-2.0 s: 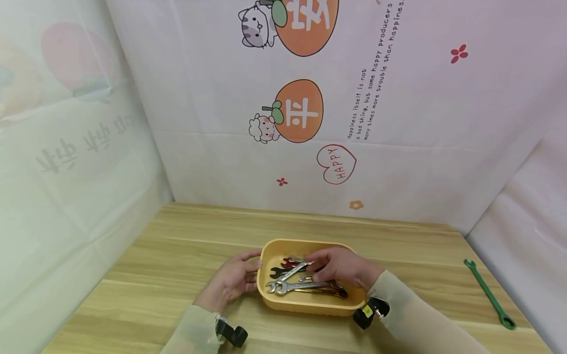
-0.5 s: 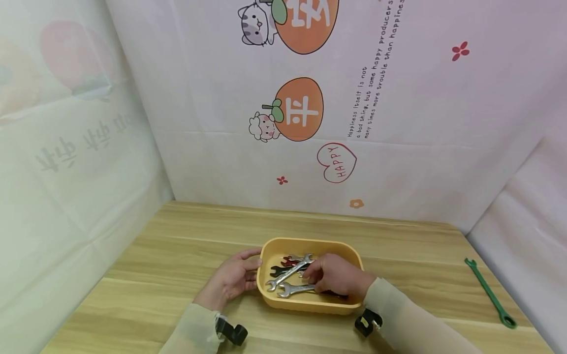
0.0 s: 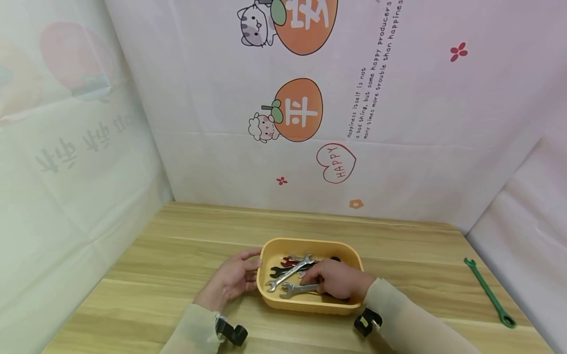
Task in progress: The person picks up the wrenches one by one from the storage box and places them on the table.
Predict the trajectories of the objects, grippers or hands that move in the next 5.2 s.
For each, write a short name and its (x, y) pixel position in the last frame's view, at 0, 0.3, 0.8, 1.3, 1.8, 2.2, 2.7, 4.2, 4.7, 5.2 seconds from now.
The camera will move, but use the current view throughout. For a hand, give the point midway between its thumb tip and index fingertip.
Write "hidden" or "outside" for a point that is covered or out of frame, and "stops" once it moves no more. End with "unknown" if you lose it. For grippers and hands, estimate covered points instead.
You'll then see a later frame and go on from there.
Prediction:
large silver open-end wrench: (312, 288) (313, 286) (314, 269) (321, 259) (331, 252) (347, 245) (372, 252) (453, 290) (465, 289) (469, 290)
right hand: (316, 289) (318, 286) (318, 269) (322, 258) (332, 247) (348, 239) (375, 244) (457, 283) (472, 285) (473, 277)

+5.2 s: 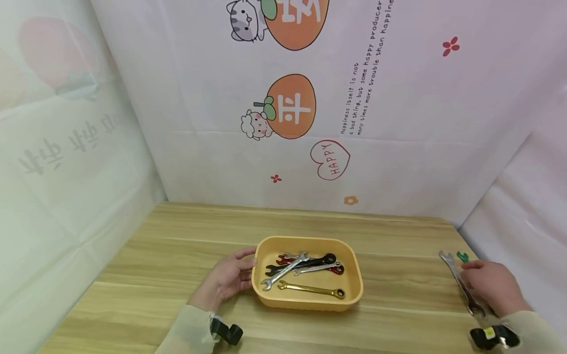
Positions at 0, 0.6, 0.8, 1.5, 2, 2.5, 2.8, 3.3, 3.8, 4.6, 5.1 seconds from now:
right hand: (466, 271) (462, 274) (464, 274) (463, 249) (426, 227) (386, 222) (355, 231) (323, 256) (313, 272) (311, 285) (316, 287)

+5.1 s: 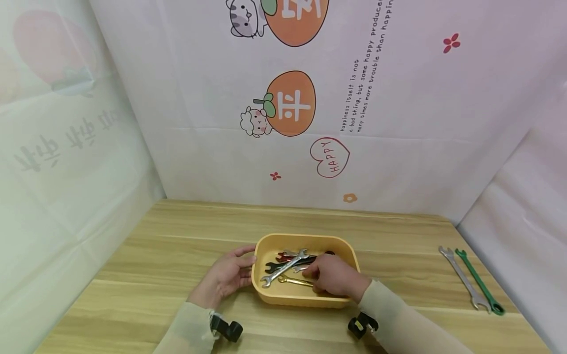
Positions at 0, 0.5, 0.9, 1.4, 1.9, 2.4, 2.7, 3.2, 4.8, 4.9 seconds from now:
gold ratchet wrench: (310, 284) (310, 279) (309, 277) (311, 266) (324, 250) (359, 242) (382, 252) (411, 274) (451, 277) (451, 278)
right hand: (315, 285) (317, 284) (316, 281) (315, 264) (326, 242) (362, 231) (383, 242) (412, 264) (452, 267) (451, 266)

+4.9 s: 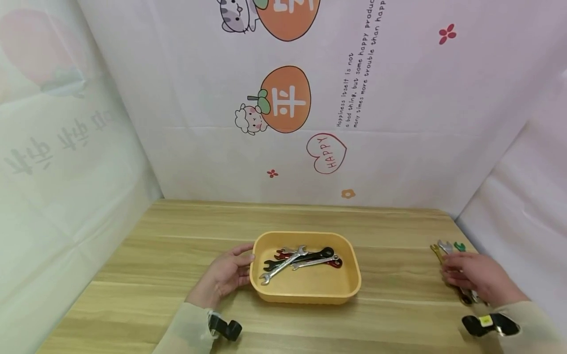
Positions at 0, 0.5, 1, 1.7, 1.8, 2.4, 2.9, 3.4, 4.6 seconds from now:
medium silver open-end wrench: (283, 265) (283, 265) (283, 265) (283, 265) (283, 265) (283, 266) (291, 269) (297, 273) (304, 282)
right hand: (450, 260) (449, 260) (444, 236) (335, 221) (320, 229) (290, 240) (293, 247) (305, 260) (307, 282)

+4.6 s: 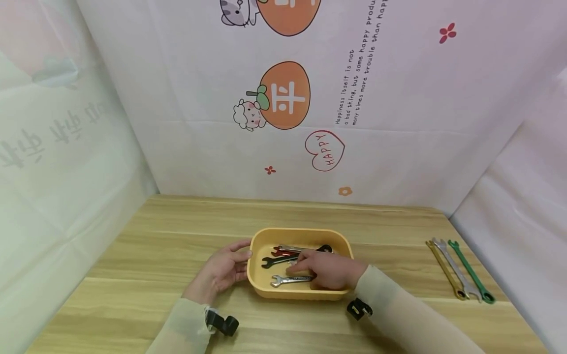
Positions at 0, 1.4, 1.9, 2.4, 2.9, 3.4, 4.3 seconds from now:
medium silver open-end wrench: (300, 279) (308, 264) (308, 254) (325, 238) (358, 229) (404, 260) (432, 268)
right hand: (304, 279) (313, 269) (310, 250) (328, 232) (363, 223) (408, 251) (438, 261)

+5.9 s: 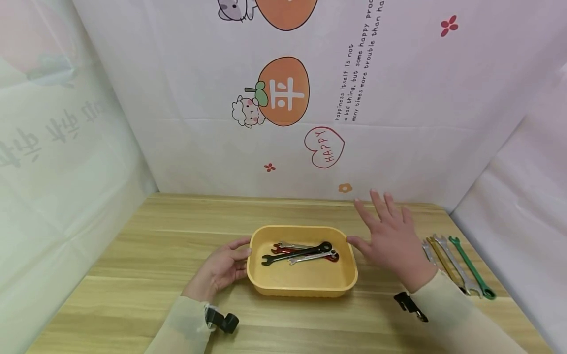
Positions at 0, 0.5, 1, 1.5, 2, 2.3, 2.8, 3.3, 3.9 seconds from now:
thin silver combination wrench: (313, 257) (313, 257) (313, 257) (313, 257) (310, 263) stops
right hand: (357, 219) (319, 230) (305, 241) (311, 251) (311, 262) stops

